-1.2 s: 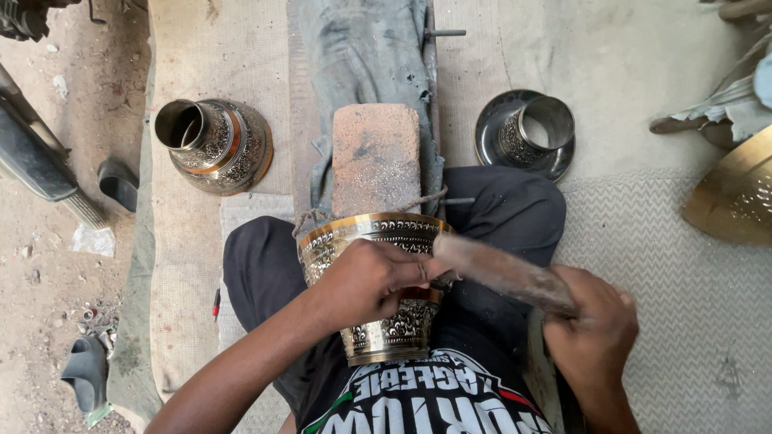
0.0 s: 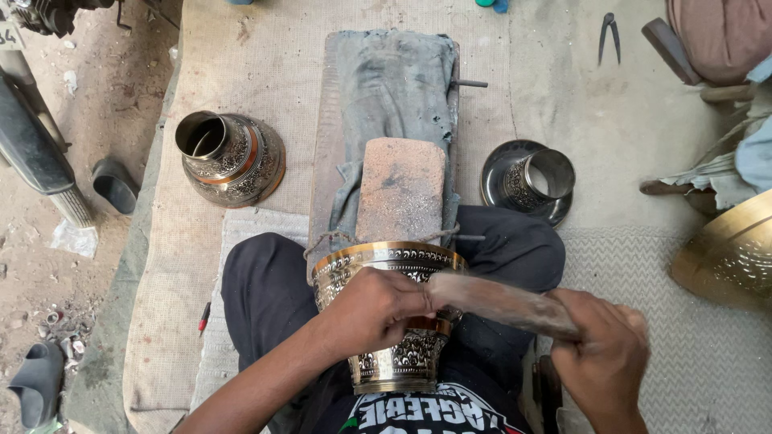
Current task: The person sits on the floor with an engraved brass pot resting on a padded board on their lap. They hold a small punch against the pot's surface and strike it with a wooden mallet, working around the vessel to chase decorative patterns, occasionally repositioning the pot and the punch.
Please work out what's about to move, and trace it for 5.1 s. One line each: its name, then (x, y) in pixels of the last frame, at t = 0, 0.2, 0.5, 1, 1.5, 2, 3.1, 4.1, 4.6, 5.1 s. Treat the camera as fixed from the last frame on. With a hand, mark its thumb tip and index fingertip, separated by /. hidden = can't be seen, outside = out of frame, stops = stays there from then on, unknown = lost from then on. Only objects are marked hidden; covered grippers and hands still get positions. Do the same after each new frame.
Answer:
wooden mallet stick: (513, 307) (511, 305) (552, 282) (536, 271) (496, 275) (531, 250) (465, 275) (498, 212) (472, 256) (441, 244)
small metal punch: hidden hidden (448, 292) (441, 284) (429, 288) (416, 292) hidden (386, 289) (381, 292) (377, 296)
left hand: (410, 313)/(441, 304) (407, 309)/(443, 293) (405, 310)/(442, 292) (406, 307)/(430, 294) (396, 305)/(423, 299) (379, 307)/(411, 295) (370, 305)/(390, 289) (367, 300)/(388, 288) (362, 306)/(383, 291) (357, 302)/(378, 284)
right hand: (551, 316)/(556, 296) (557, 316)/(557, 292) (552, 303)/(558, 281) (549, 302)/(544, 271) (538, 296)/(537, 260) (526, 288)/(524, 254) (515, 276)/(499, 254) (512, 257)/(485, 227) (511, 254)/(480, 221) (480, 248)/(455, 226)

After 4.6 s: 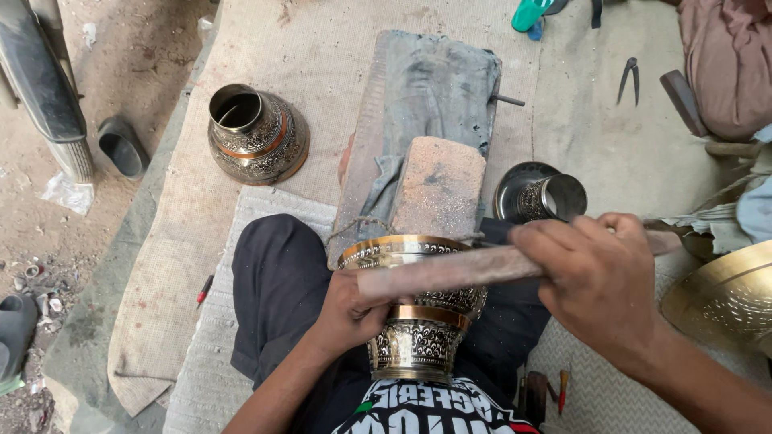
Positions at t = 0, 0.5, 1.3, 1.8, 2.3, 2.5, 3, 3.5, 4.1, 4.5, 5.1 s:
wooden mallet stick: (507, 262) (481, 246) (479, 254) (437, 245) (421, 239) (417, 221) (437, 254) (437, 255) (430, 261) (384, 248) (375, 258)
small metal punch: (410, 285) (406, 288) (388, 293) (377, 295) (363, 296) (365, 293) (358, 302) (353, 306) (346, 305) stops
left hand: (388, 296)/(415, 284) (383, 292)/(411, 276) (373, 298)/(394, 287) (373, 295)/(388, 284) (362, 298)/(378, 286) (364, 301)/(375, 285) (361, 302)/(371, 291) (356, 306)/(366, 285) (355, 303)/(365, 288) (356, 301)/(362, 286) (356, 302)/(362, 293)
right hand: (544, 265)/(521, 230) (518, 255)/(499, 231) (508, 250)/(479, 230) (494, 250)/(469, 230) (495, 252)/(457, 228) (490, 249)/(450, 221) (470, 243)/(451, 228) (477, 258)/(434, 228) (461, 249)/(436, 233) (466, 253)/(426, 232) (454, 259)/(416, 225)

